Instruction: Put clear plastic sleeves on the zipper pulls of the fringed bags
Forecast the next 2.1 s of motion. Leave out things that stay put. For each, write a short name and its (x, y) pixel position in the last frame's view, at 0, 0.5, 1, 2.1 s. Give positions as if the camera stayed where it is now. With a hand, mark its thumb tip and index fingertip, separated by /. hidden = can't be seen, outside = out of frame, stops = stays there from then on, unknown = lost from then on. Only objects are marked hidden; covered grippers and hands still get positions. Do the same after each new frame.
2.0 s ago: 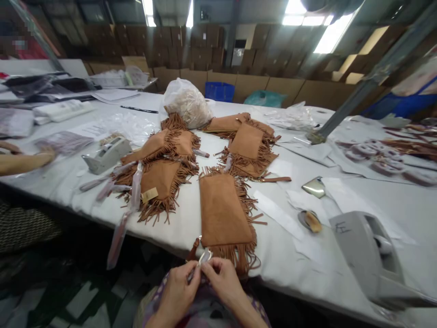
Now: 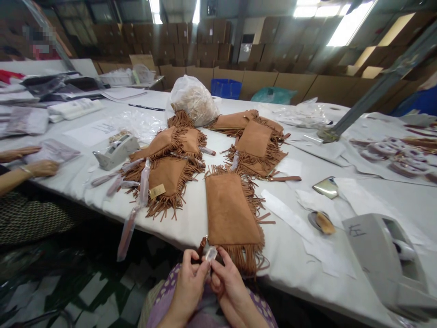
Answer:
wrist strap in clear plastic sleeve: (207, 262) (197, 291) (201, 282) (225, 276)
left hand: (209, 258)/(202, 261) (203, 251)/(213, 267) (198, 245)/(198, 249) (235, 247)/(238, 253)
right hand: (211, 257)/(215, 246) (220, 251)/(218, 257) (211, 268)/(207, 268) (255, 241)/(264, 228)

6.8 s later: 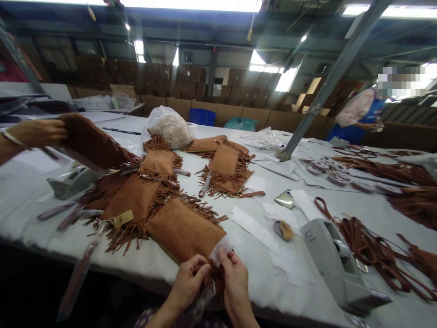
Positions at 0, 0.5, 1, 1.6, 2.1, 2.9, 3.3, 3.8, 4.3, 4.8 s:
brown fringed suede bag: (187, 232) (187, 231) (192, 221) (196, 221) (195, 222) (196, 222) (196, 223) (196, 223) stops
white tissue paper piece: (221, 251) (222, 246) (237, 236) (232, 241) (232, 235) (235, 248) (235, 242) (237, 243) (236, 244) (235, 252)
left hand: (210, 263)/(210, 270) (213, 260)/(210, 255) (222, 245)/(226, 245) (217, 243)/(223, 241) (225, 244)/(224, 248) (223, 247)/(227, 245) (227, 247)/(228, 255) (227, 251)/(225, 254) (229, 256)/(233, 257) (219, 249)/(225, 248)
right hand: (219, 249)/(217, 247) (211, 253)/(209, 257) (230, 236)/(229, 243) (222, 244)/(222, 243) (228, 244)/(228, 234) (230, 243)/(228, 247) (232, 245)/(229, 241) (228, 245)/(228, 251) (232, 242)/(233, 256) (231, 240)/(233, 256)

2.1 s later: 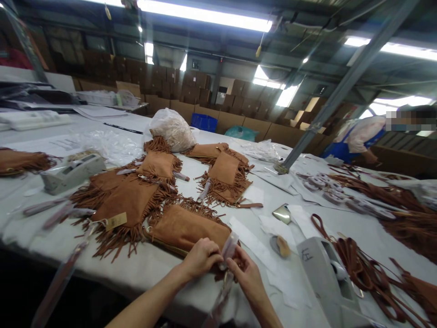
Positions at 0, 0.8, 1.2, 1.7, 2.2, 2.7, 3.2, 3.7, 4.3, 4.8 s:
brown fringed suede bag: (191, 231) (192, 232) (192, 232) (192, 232) (192, 234) (193, 236) (193, 235) (192, 236) (185, 238) (188, 240)
white tissue paper piece: (229, 249) (231, 263) (231, 257) (233, 257) (232, 258) (231, 267) stops
left hand: (221, 257)/(220, 262) (218, 261)/(223, 258) (223, 261)/(223, 270) (223, 266)/(220, 269) (224, 270)/(228, 272) (215, 263)/(221, 262) (230, 269)/(228, 271) (230, 269)/(228, 272) (232, 275)/(228, 277) (232, 277)/(228, 278)
right hand: (225, 259)/(225, 247) (226, 257)/(224, 261) (229, 260)/(225, 255) (225, 259)/(223, 266) (228, 255)/(228, 271) (228, 254)/(228, 271) (230, 255)/(232, 275) (235, 251)/(231, 264) (361, 285)/(351, 282) (372, 310)/(367, 315)

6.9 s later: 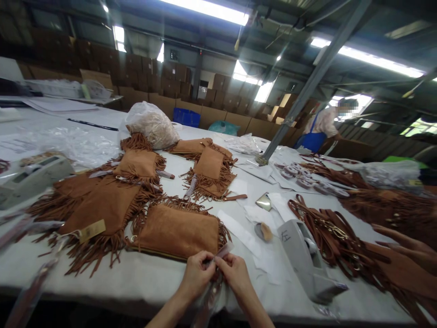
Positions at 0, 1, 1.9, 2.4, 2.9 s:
wrist strap in clear plastic sleeve: (208, 305) (208, 305) (208, 305) (208, 305) (215, 294)
small piece of clear tape: (217, 259) (227, 252) hidden hidden hidden
left hand: (216, 261)/(218, 262) (216, 254)/(215, 260) (212, 257)/(215, 263) (214, 260)/(219, 263) (208, 286)/(215, 264)
right hand: (216, 256)/(218, 264) (231, 256)/(227, 254) (217, 256)/(217, 255) (217, 253)/(218, 255) (214, 256)/(213, 255)

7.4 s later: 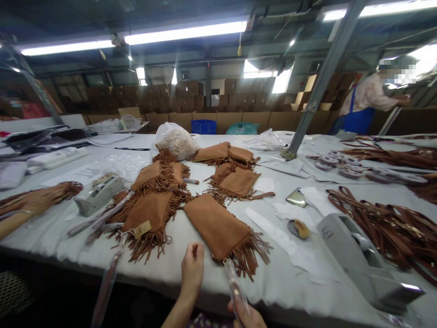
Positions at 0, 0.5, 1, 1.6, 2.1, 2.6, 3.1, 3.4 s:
wrist strap in clear plastic sleeve: hidden (238, 307) (228, 310) (210, 314) (187, 307) (192, 317) (190, 327) (191, 327)
left hand: (205, 244)/(207, 252) (230, 256)/(233, 268) (223, 252)/(226, 259) (214, 270)/(219, 287) (194, 265)/(197, 270) (188, 312)/outside (200, 270)/(206, 281) (199, 273)/(203, 284)

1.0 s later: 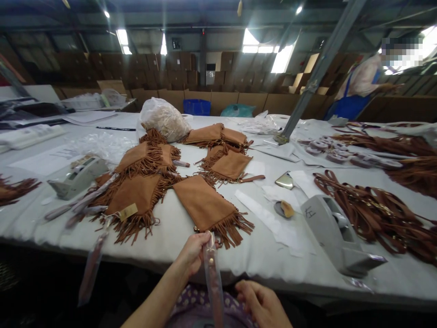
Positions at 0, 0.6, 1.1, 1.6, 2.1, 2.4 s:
wrist strap in clear plastic sleeve: (214, 282) (196, 287) (174, 282) (180, 290) (177, 298) (178, 299)
left hand: (212, 231)/(214, 238) (202, 248)/(207, 263) (182, 244)/(185, 249) (175, 286)/(171, 316) (189, 248)/(194, 257) (187, 251)/(191, 260)
right hand: (237, 281)/(235, 296) (203, 241)/(205, 255) (194, 236)/(197, 245) (191, 238)/(195, 248) (191, 239)/(192, 252) (190, 243)/(192, 254)

